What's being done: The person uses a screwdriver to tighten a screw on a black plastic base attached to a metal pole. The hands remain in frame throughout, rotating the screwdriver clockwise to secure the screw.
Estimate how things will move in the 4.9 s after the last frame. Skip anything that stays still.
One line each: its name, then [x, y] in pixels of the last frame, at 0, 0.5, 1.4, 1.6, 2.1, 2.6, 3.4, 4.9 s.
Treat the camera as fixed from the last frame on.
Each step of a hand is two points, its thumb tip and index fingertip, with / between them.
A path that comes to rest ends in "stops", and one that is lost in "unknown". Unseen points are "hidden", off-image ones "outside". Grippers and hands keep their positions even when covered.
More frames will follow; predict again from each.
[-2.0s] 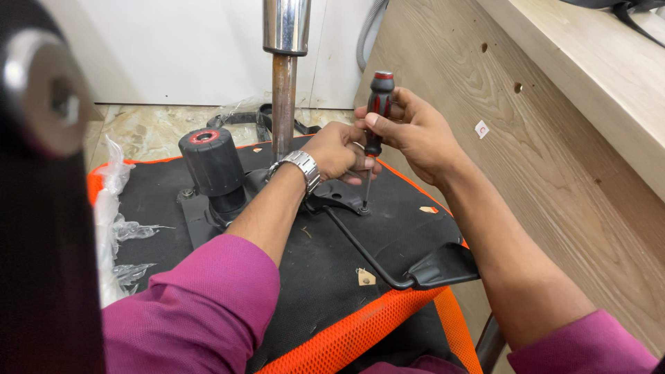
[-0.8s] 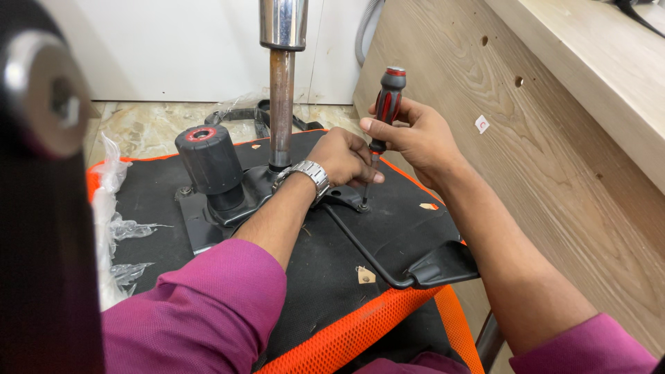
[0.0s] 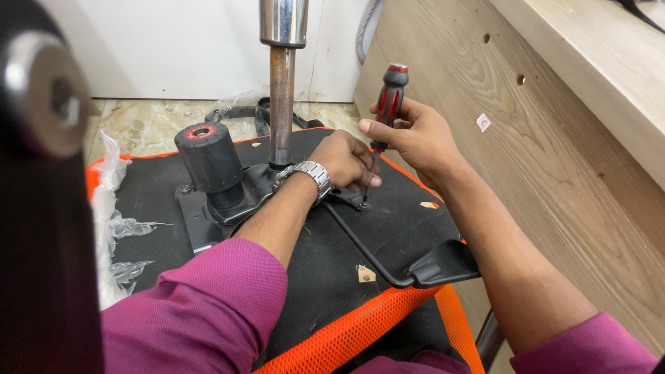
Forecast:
left hand: [379, 182]/[372, 175] [374, 178]/[382, 175] [375, 184]/[377, 176] [375, 186]/[371, 179] [377, 189]/[367, 181] [379, 185]/[381, 179] [374, 180]/[383, 176] [382, 177]/[385, 170]
right hand: [365, 126]/[374, 115] [369, 130]/[379, 115] [365, 127]/[371, 108] [366, 128]/[373, 109] [365, 125]/[374, 111] [369, 129]/[370, 115] [370, 124]/[374, 117] [389, 102]/[400, 71]

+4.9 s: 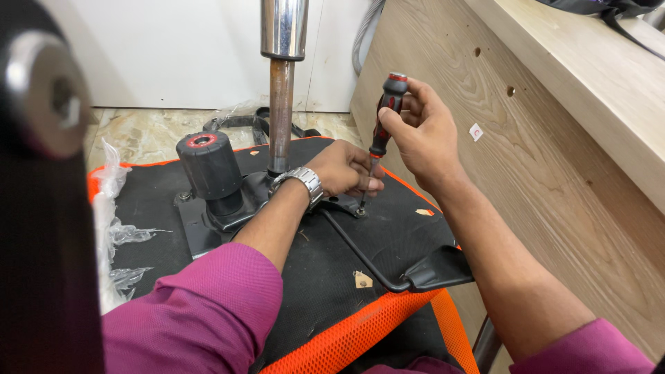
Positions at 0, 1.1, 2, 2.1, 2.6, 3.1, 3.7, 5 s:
right hand: [385, 111]/[396, 81] [372, 110]/[384, 104] [382, 104]/[388, 87] [381, 105]/[387, 91] [378, 106]/[386, 95] [378, 108]/[381, 101] [376, 109]/[383, 98] [360, 117]/[389, 100]

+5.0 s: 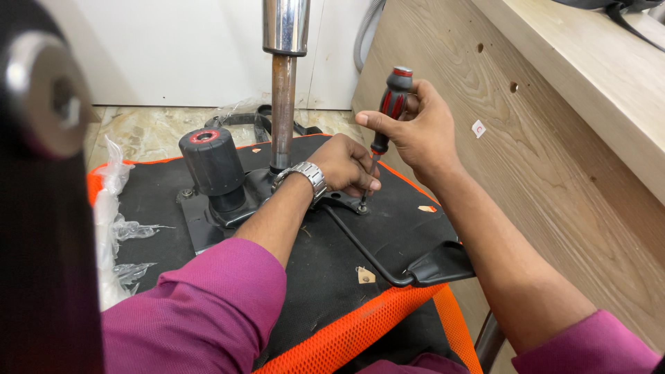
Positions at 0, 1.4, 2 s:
right hand: [363, 114]/[391, 97] [365, 115]/[379, 99] [364, 116]/[378, 105]

